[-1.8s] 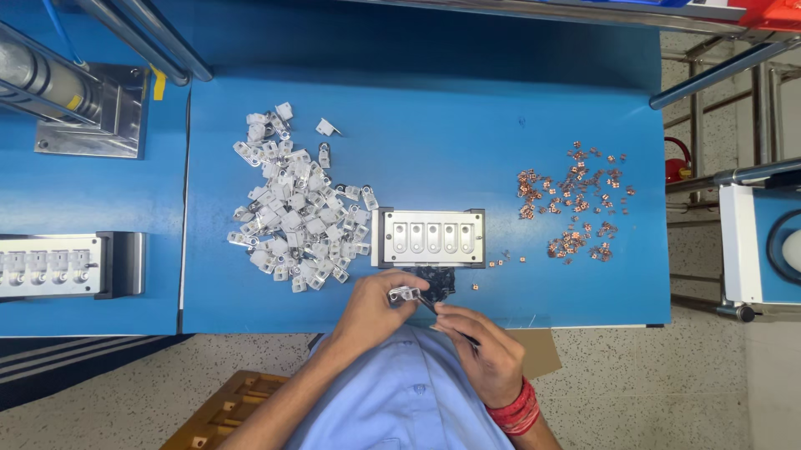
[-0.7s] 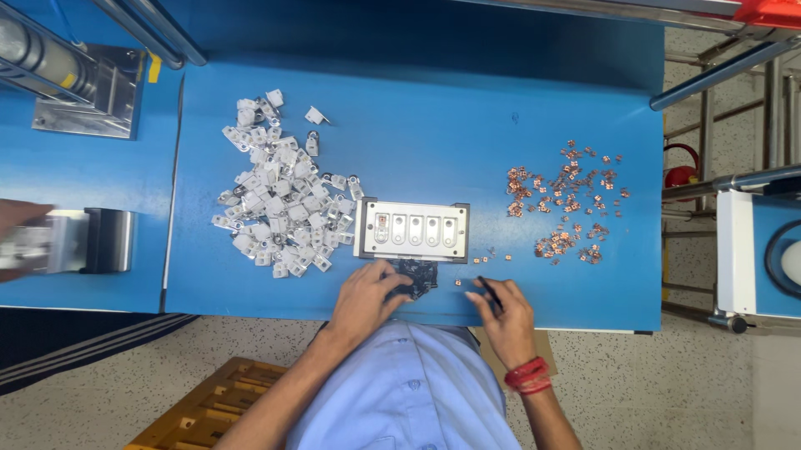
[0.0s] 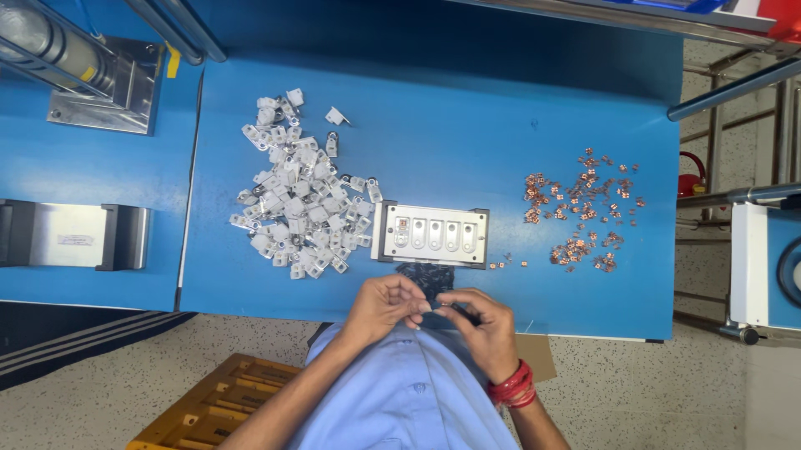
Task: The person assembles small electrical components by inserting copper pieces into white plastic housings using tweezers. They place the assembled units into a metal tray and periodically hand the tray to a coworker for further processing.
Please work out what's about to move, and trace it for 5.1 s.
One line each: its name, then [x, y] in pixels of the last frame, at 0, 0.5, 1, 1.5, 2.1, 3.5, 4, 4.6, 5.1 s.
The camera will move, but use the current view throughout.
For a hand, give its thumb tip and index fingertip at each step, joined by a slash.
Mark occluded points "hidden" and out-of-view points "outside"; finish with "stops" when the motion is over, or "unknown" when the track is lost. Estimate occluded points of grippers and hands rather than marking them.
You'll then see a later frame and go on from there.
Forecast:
black tweezers: [461, 311] [427, 298] [455, 291] [496, 306] [473, 319] [506, 272] [464, 307] [433, 309] [470, 294]
white plastic housing: hidden hidden [391, 248] [437, 291] [424, 288] [422, 232] stops
left hand: [424, 301]/[423, 300] [390, 285]/[399, 268] [398, 257]/[391, 244] [451, 297]/[456, 278] [423, 300]/[446, 278] [424, 298]/[419, 288] [428, 298]/[437, 292] [360, 265]/[361, 236] [441, 302]/[439, 280]
right hand: [444, 312]/[444, 297] [404, 316]/[419, 300] [419, 310]/[438, 301] [481, 307]/[484, 297] [456, 316]/[456, 308] [490, 273]/[501, 258] [445, 308]/[446, 294] [416, 316]/[426, 300] [444, 303]/[453, 297]

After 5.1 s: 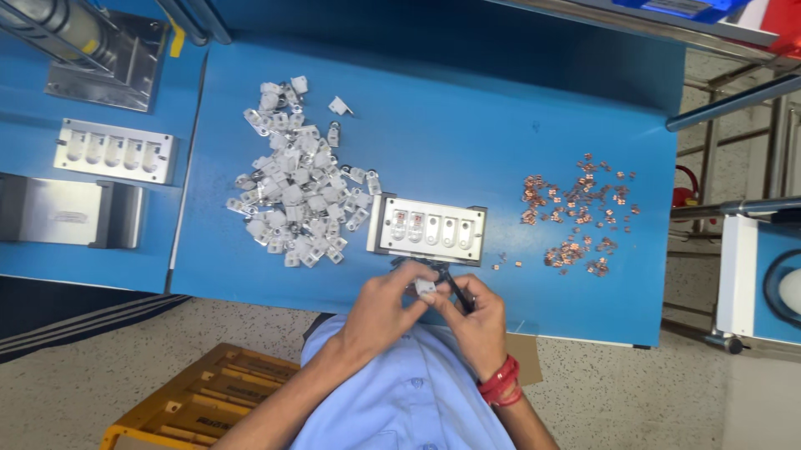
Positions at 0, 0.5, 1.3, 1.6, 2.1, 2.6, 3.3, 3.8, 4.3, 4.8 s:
black tweezers: [457, 291] [486, 320] [480, 301] [512, 307] [501, 274] [474, 303] [438, 307] [438, 298] [435, 295] [445, 295]
white plastic housing: [424, 286] [429, 284] [427, 229] stops
left hand: [428, 297]/[427, 276] [436, 293]/[444, 273] [433, 238]/[433, 211] [400, 286]/[403, 270] [387, 284]/[387, 269] [385, 279]/[387, 264] [386, 295]/[384, 283] [411, 287]/[416, 281] [320, 230]/[335, 206] [393, 298]/[415, 284]
right hand: [431, 299]/[440, 294] [483, 326]/[487, 317] [478, 306]/[486, 296] [503, 302]/[497, 296] [488, 276]/[496, 264] [453, 308]/[459, 293] [411, 315]/[427, 303] [416, 298]/[422, 282] [412, 304]/[418, 289] [406, 300]/[425, 300]

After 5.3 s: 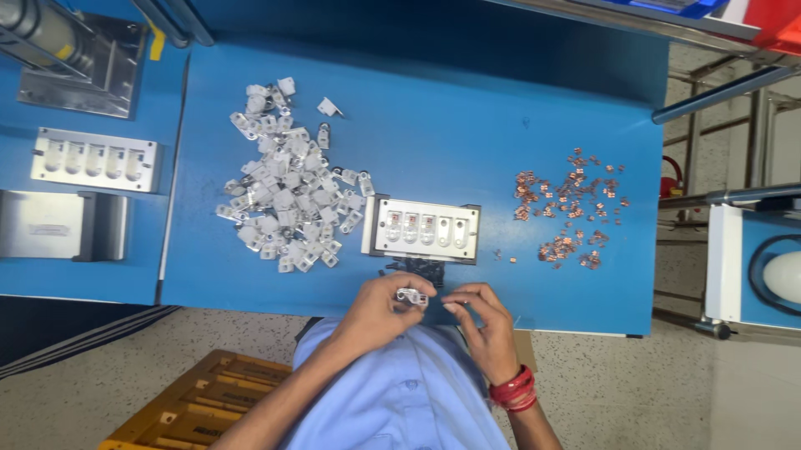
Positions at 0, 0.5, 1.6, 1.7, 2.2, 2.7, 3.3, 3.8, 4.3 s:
black tweezers: [466, 307] [474, 320] [519, 333] [527, 322] [527, 278] [467, 305] [433, 304] [446, 296] [451, 297]
white plastic housing: [411, 296] [426, 293] [449, 229] stops
left hand: [423, 310]/[433, 293] [437, 301]/[445, 282] [430, 292]/[432, 281] [429, 297]/[433, 281] [435, 291]/[433, 282] [423, 281]/[431, 278] [408, 295]/[409, 275] [357, 230]/[363, 208] [358, 234]/[365, 216]
right hand: [452, 309]/[448, 301] [472, 327]/[482, 317] [522, 319]/[513, 318] [524, 317]/[512, 316] [509, 275]/[523, 264] [450, 305]/[451, 291] [419, 305]/[420, 288] [424, 302]/[433, 285] [430, 309]/[436, 292]

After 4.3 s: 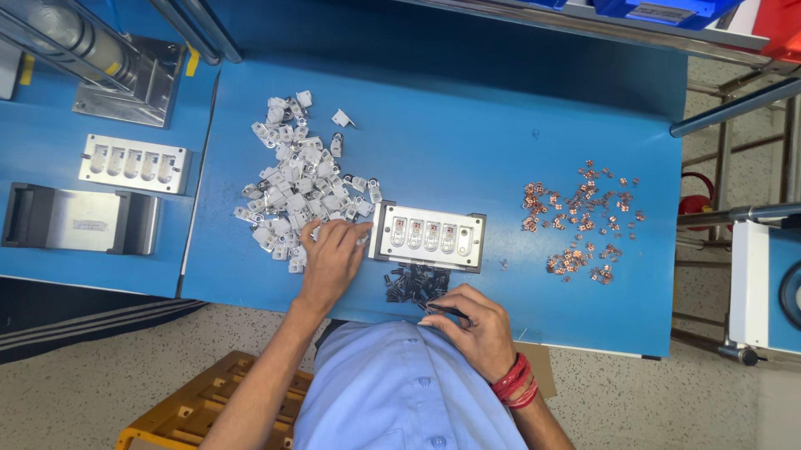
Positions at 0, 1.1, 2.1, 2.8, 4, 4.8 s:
black tweezers: [448, 311] [478, 329] [499, 285] [507, 275] [516, 278] [532, 280]
five-slot metal tray: [432, 235] [432, 235] [432, 235] [418, 226] outside outside
five-slot metal tray: [133, 164] [133, 164] [133, 164] [133, 164] [130, 136] [457, 218]
white plastic housing: [432, 236] [432, 236] [432, 236] [419, 226] hidden hidden
white plastic housing: [448, 238] [448, 238] [448, 238] [436, 227] hidden hidden
white plastic housing: hidden [428, 297] [476, 275] [452, 227] hidden hidden
left hand: [361, 245]/[368, 228] [433, 304]/[446, 288] [418, 293]/[423, 278] [424, 240]/[413, 238] [192, 177]/[176, 120] [479, 258]/[515, 191]
right hand: [427, 322]/[434, 305] [466, 328]/[467, 317] [471, 283]/[483, 261] [487, 270]/[495, 259] [508, 267]/[511, 278] [526, 264]/[532, 265]

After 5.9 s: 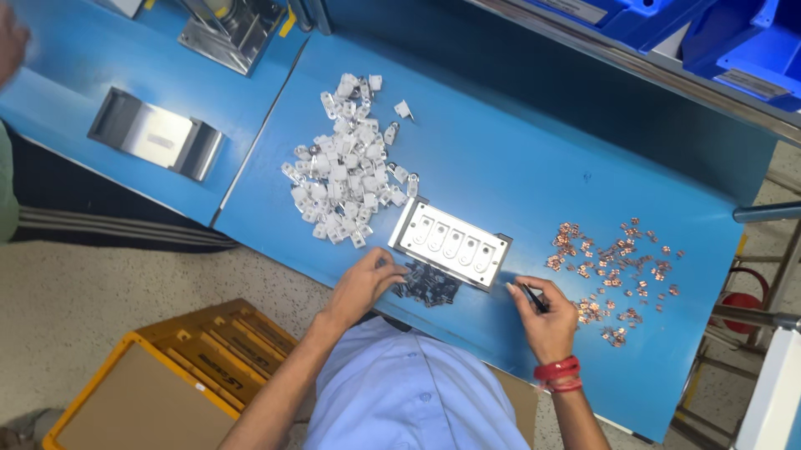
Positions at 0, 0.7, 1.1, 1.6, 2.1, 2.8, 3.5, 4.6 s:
black tweezers: [532, 297] [404, 296] [411, 313] [443, 304] [483, 326] [428, 319] [467, 342] [432, 316]
white plastic housing: hidden hidden hidden [412, 189] [436, 314] [410, 297] [408, 229] [408, 229]
left hand: [401, 281]/[404, 270] [397, 281]/[413, 264] [412, 265]/[430, 252] [403, 178]/[397, 174] [436, 333]/[450, 305] [404, 306]/[425, 292] [372, 277]/[382, 270] [393, 313]/[402, 306]
right hand: [512, 288]/[520, 278] [399, 293]/[412, 270] [398, 313]/[416, 296] [416, 294]/[431, 288] [452, 321]/[460, 314] [424, 335]/[429, 327] [461, 332]/[462, 324] [417, 313]/[415, 295]

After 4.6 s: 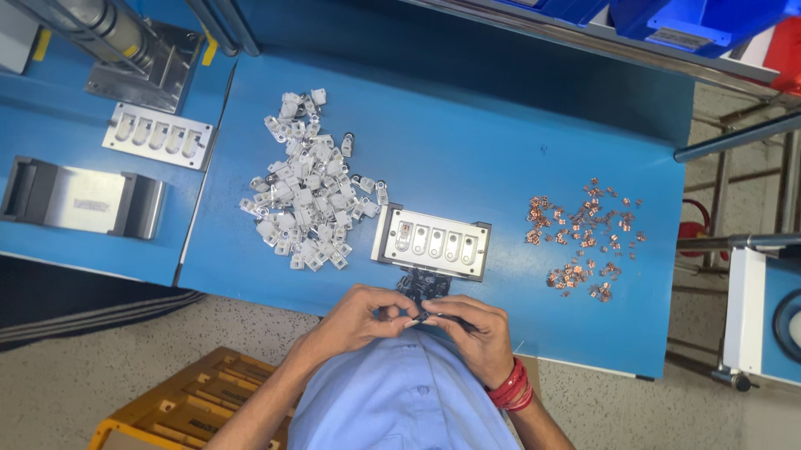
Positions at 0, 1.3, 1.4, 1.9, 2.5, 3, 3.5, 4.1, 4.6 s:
black tweezers: [451, 319] [454, 314] [462, 302] [485, 345] [443, 334] [477, 324] [585, 331] [549, 307] [528, 319]
white plastic housing: hidden [399, 267] [426, 298] [435, 307] [406, 295] [424, 243] [433, 240] hidden hidden
left hand: [411, 326]/[417, 315] [391, 280]/[409, 257] [417, 309]/[438, 286] [439, 318]/[452, 299] [405, 305]/[424, 288] [425, 257]/[429, 236] [427, 266]/[435, 239] [415, 250]/[439, 227] [409, 258]/[429, 234]
right hand: [435, 320]/[429, 303] [423, 312]/[433, 301] [431, 308]/[444, 301] [483, 353]/[484, 344] [437, 337]/[441, 328] [470, 324]/[476, 309] [583, 334]/[589, 323] [546, 312]/[554, 302] [522, 323]/[531, 314]

